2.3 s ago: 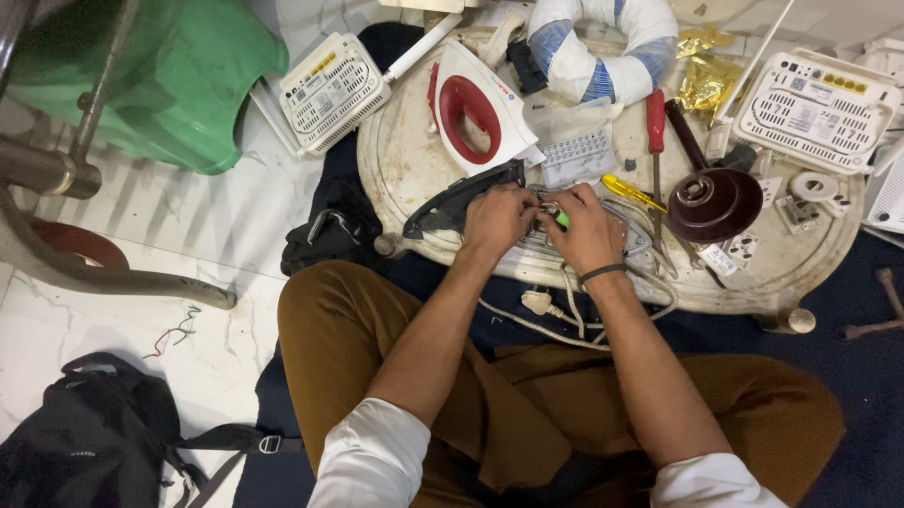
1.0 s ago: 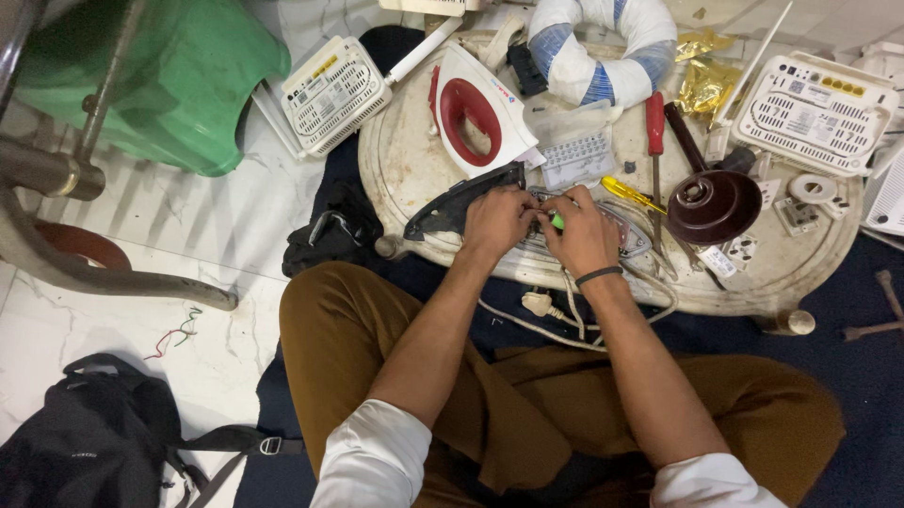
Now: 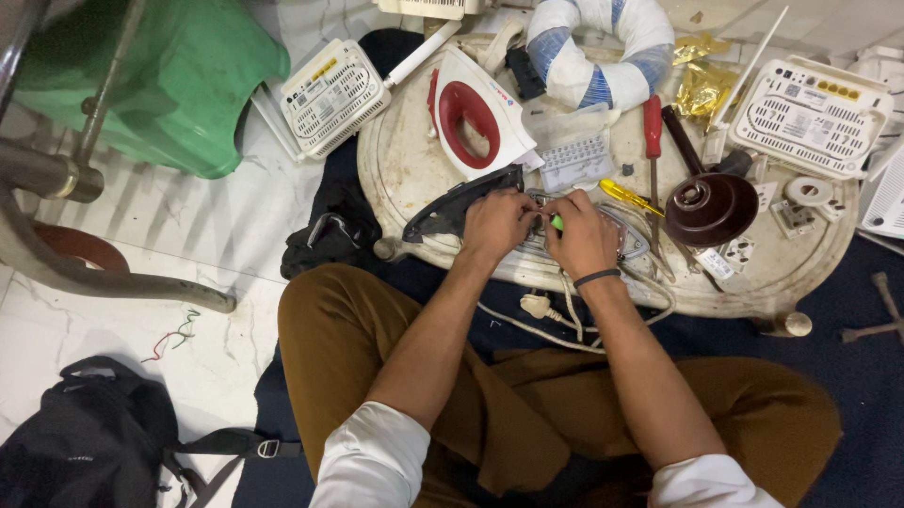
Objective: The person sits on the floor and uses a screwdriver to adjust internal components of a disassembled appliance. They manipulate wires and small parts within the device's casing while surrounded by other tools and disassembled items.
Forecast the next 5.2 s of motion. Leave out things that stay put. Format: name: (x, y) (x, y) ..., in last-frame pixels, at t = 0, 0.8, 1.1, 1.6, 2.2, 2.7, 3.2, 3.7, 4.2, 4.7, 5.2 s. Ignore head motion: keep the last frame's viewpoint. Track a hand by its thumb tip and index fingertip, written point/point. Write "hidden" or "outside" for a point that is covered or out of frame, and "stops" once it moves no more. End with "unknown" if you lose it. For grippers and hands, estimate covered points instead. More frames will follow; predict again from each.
green-handled screwdriver: (557, 223) (558, 223) (559, 222) (595, 203) (592, 200) (579, 181) (568, 187) (569, 187) (562, 187) stops
left hand: (536, 216)/(532, 210) (533, 216)/(532, 211) (534, 216)/(531, 210) (534, 216)/(533, 210) (541, 222)/(548, 206) (554, 207)/(554, 198) (548, 210)/(551, 199) stops
right hand: (545, 220)/(548, 213) (543, 221)/(547, 215) (546, 222)/(547, 214) (587, 204)/(579, 187) (597, 184)/(590, 182) (570, 193)/(571, 173) (558, 198)/(560, 183) (557, 198)/(557, 183) (556, 202)/(555, 184) (549, 202)/(565, 193) (555, 202)/(555, 189)

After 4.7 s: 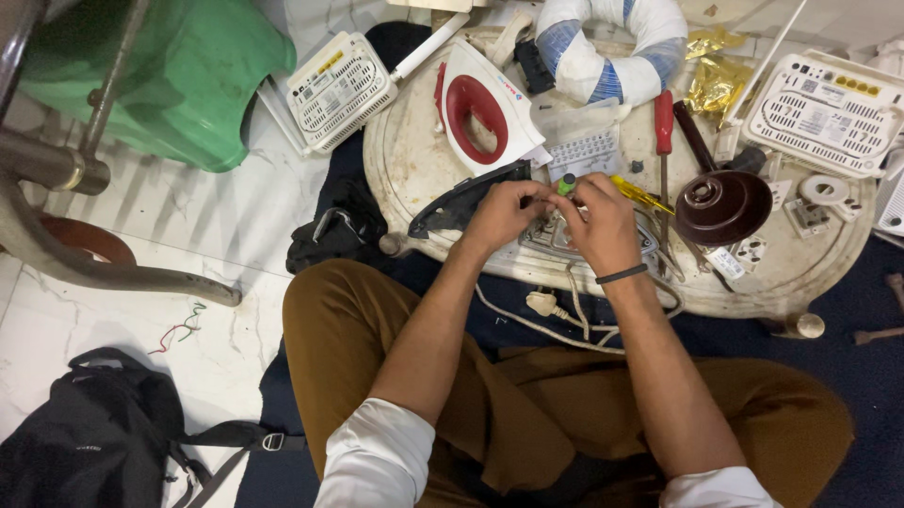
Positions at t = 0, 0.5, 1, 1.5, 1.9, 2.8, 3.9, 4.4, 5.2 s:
right hand: (554, 198)/(571, 189) (560, 198)/(561, 185) (559, 197)/(564, 187) (550, 202)/(581, 199) (561, 200)/(560, 159) (554, 194)/(585, 172) (556, 200)/(554, 169) (548, 201)/(570, 186) (551, 198)/(581, 188)

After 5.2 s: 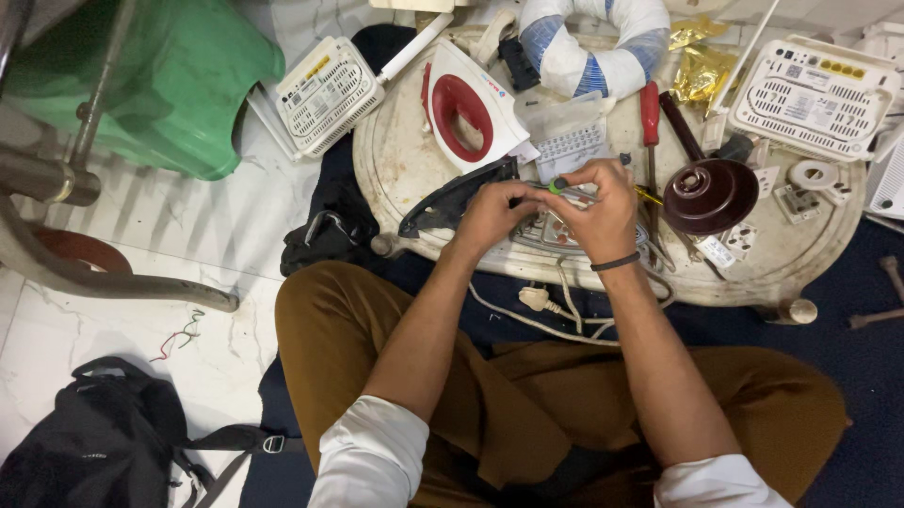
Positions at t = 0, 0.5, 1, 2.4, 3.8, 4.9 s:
right hand: (544, 195)/(573, 184) (548, 204)/(549, 183) (543, 203)/(564, 190) (545, 214)/(539, 195) (546, 200)/(557, 187) (546, 199)/(540, 184)

